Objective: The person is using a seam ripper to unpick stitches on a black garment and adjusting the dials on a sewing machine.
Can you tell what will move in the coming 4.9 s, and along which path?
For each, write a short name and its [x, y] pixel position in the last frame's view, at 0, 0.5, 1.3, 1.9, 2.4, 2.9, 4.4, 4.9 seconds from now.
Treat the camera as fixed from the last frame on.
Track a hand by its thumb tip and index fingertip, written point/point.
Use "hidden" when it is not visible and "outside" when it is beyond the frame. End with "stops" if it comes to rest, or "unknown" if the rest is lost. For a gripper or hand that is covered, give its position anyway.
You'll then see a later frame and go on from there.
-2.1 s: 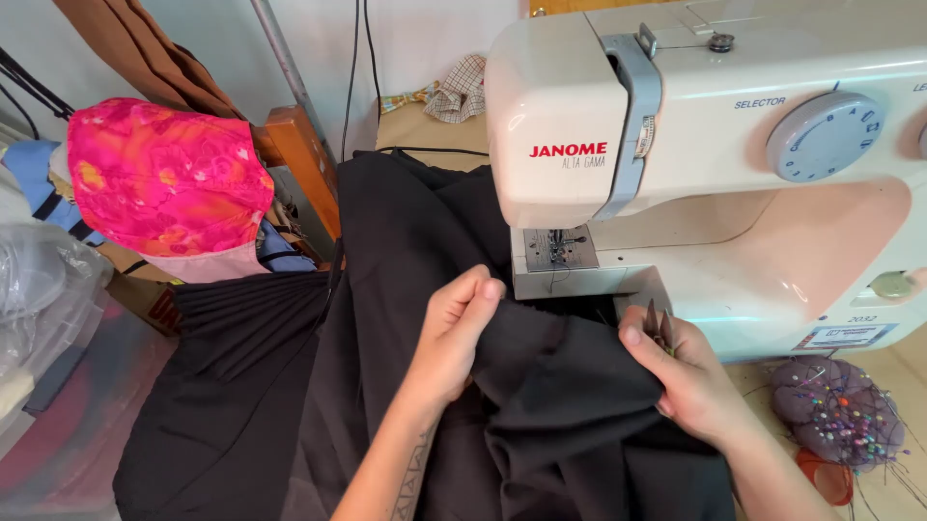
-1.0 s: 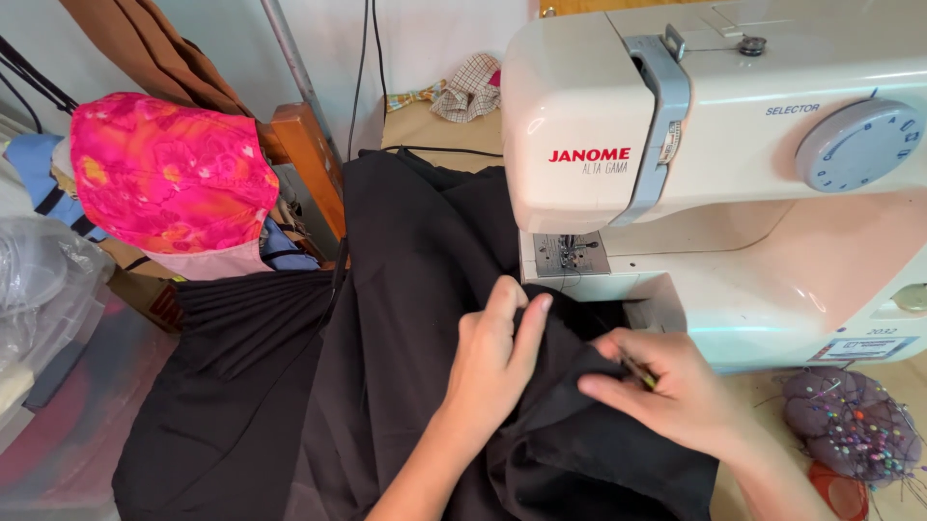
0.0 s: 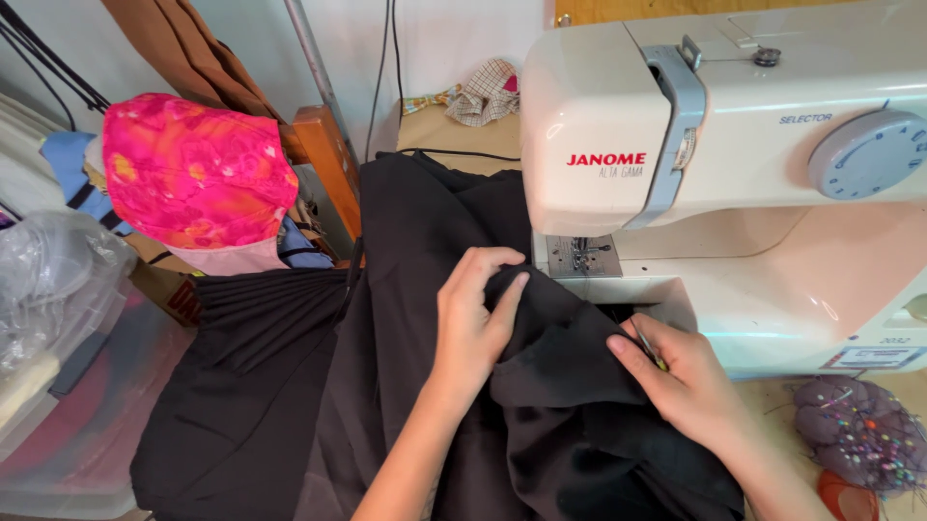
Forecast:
black garment: [478, 355] [475, 348] [471, 338] [470, 332] [472, 326] [470, 328] [478, 325] [480, 319]
thread snips with yellow-green handle: [649, 349] [642, 357] [625, 354] [723, 287] [657, 260] [651, 272] hidden hidden
left hand: [521, 274]/[520, 262] [556, 250]/[535, 256] [573, 272]/[559, 237] [571, 269]/[570, 232] [579, 274]/[570, 235] [581, 277]/[570, 229] [569, 274]/[569, 264] [570, 269]/[570, 261]
right hand: [614, 338]/[647, 363] [615, 337]/[600, 299] [597, 351]/[582, 296] [696, 272]/[658, 273] [666, 180]/[644, 177] [633, 208]/[611, 204] unknown

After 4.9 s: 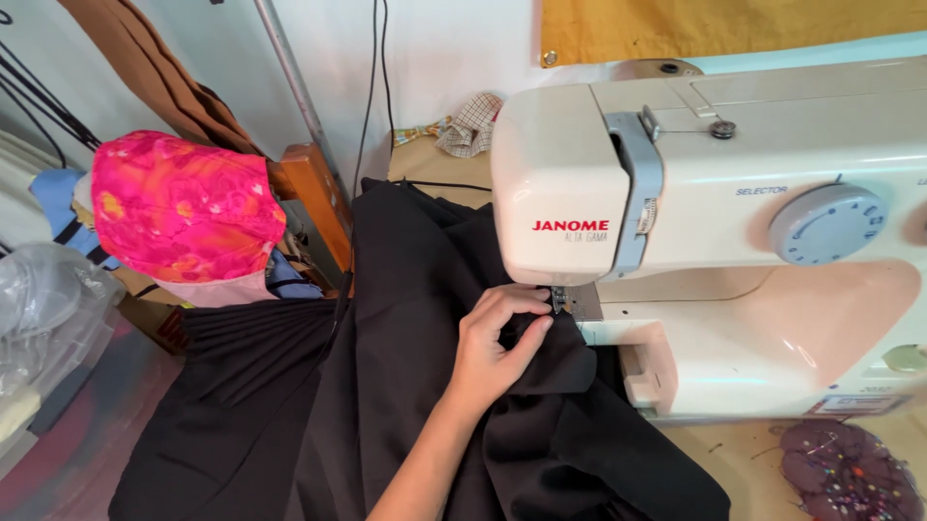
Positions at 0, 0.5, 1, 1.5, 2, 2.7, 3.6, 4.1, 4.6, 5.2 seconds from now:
thread snips with yellow-green handle: hidden [902, 385] [858, 321] [880, 300] [746, 380] [591, 387] [589, 388] [588, 391] [709, 395] [897, 414]
left hand: [547, 316]/[546, 308] [546, 320]/[545, 313] [545, 322]/[544, 315] [544, 323]/[543, 316] [545, 320]/[543, 315] [523, 321]/[545, 317] [519, 321]/[539, 324] [517, 321]/[538, 317] [541, 336]/[531, 318] [542, 333]/[535, 316]

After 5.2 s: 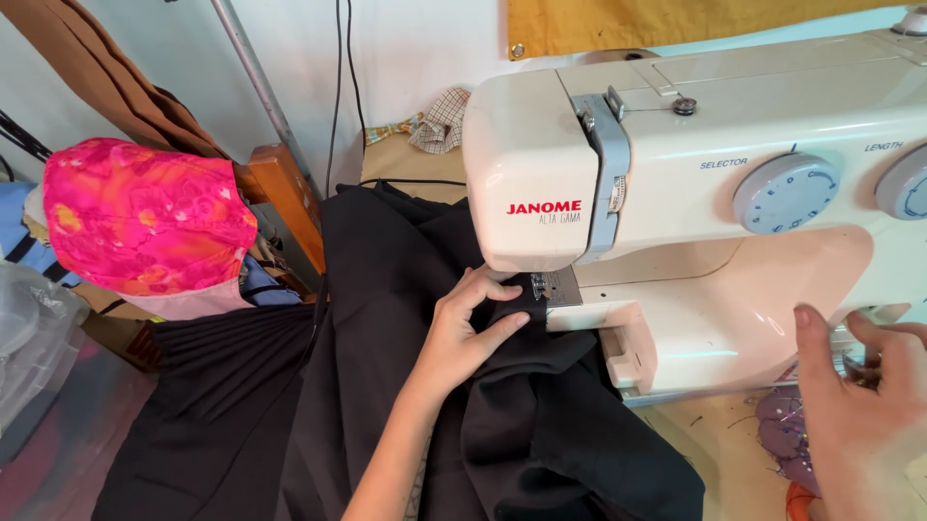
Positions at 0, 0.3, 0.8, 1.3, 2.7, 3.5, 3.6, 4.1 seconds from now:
thread snips with yellow-green handle: [860, 372] [857, 374] [862, 391] hidden [563, 378] [575, 372] [577, 372] [581, 367]
left hand: [524, 317]/[517, 301] [526, 317]/[518, 298] [525, 319]/[518, 305] [521, 320]/[516, 301] [478, 332]/[506, 301] [518, 342]/[520, 312] stops
right hand: [807, 315]/[852, 324] [808, 316]/[850, 327] [809, 318]/[826, 344] [554, 329]/[555, 338] [516, 385]/[569, 394] [529, 372]/[572, 392] [531, 369]/[572, 391] [536, 367]/[566, 391]

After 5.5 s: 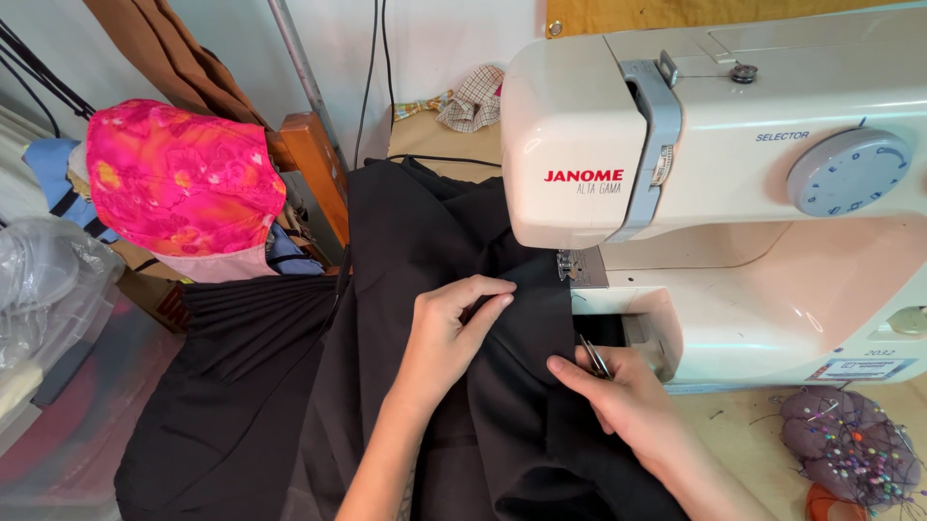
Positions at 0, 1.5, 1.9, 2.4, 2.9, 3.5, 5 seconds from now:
left hand: [509, 302]/[517, 293] [454, 286]/[479, 277] [468, 380]/[496, 390] [447, 340]/[459, 351] [440, 325]/[449, 348] [472, 300]/[462, 337] [459, 286]/[486, 287]
right hand: [550, 361]/[605, 386] [555, 366]/[596, 394] [555, 366]/[605, 387] [557, 379]/[557, 383] [552, 368]/[558, 377] [554, 362]/[541, 359] [563, 353]/[552, 343]

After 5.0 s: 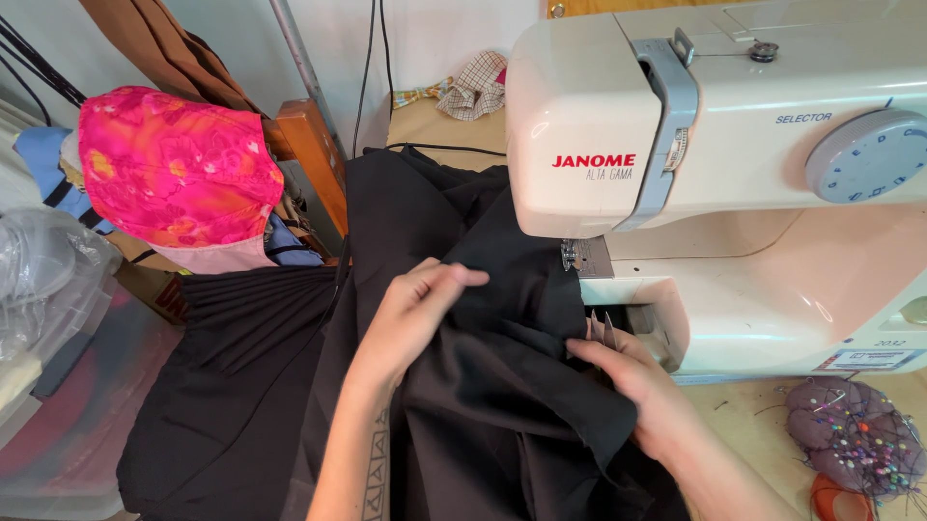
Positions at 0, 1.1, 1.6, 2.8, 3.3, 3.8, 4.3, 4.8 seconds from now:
thread snips with yellow-green handle: [603, 336] [602, 333] [619, 357] [599, 350] stops
left hand: [461, 274]/[488, 275] [489, 298]/[475, 240] [496, 322]/[525, 304] [522, 332]/[491, 301] [470, 313]/[454, 276] [462, 287]/[437, 285] [452, 289]/[465, 293] [505, 340]/[488, 276]
right hand: [567, 343]/[555, 332] [570, 329]/[569, 326] [590, 313]/[571, 331] [550, 361]/[589, 378] [551, 367]/[582, 380] [555, 369]/[559, 374] [561, 369]/[587, 379] [566, 368]/[584, 377]

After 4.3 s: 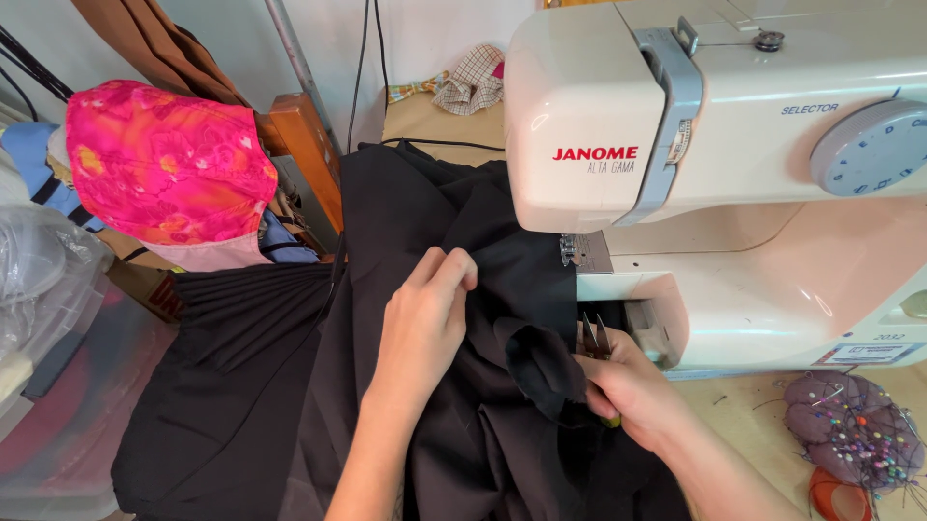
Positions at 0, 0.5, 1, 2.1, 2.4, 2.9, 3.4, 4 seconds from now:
thread snips with yellow-green handle: [597, 347] [596, 346] [600, 344] [609, 343] [619, 339] [604, 343] [622, 355] [614, 351]
left hand: [451, 285]/[464, 289] [505, 336]/[487, 272] [471, 305]/[481, 259] [465, 295]/[467, 247] [460, 294]/[463, 245] [474, 303]/[517, 314] [466, 334]/[483, 336] [462, 334]/[527, 334]
right hand: [561, 364]/[587, 374] [566, 364]/[584, 372] [555, 350]/[585, 364] [561, 329]/[609, 355] [570, 326]/[575, 322] [559, 333]/[592, 363] [566, 346]/[591, 364] [570, 350]/[592, 346]

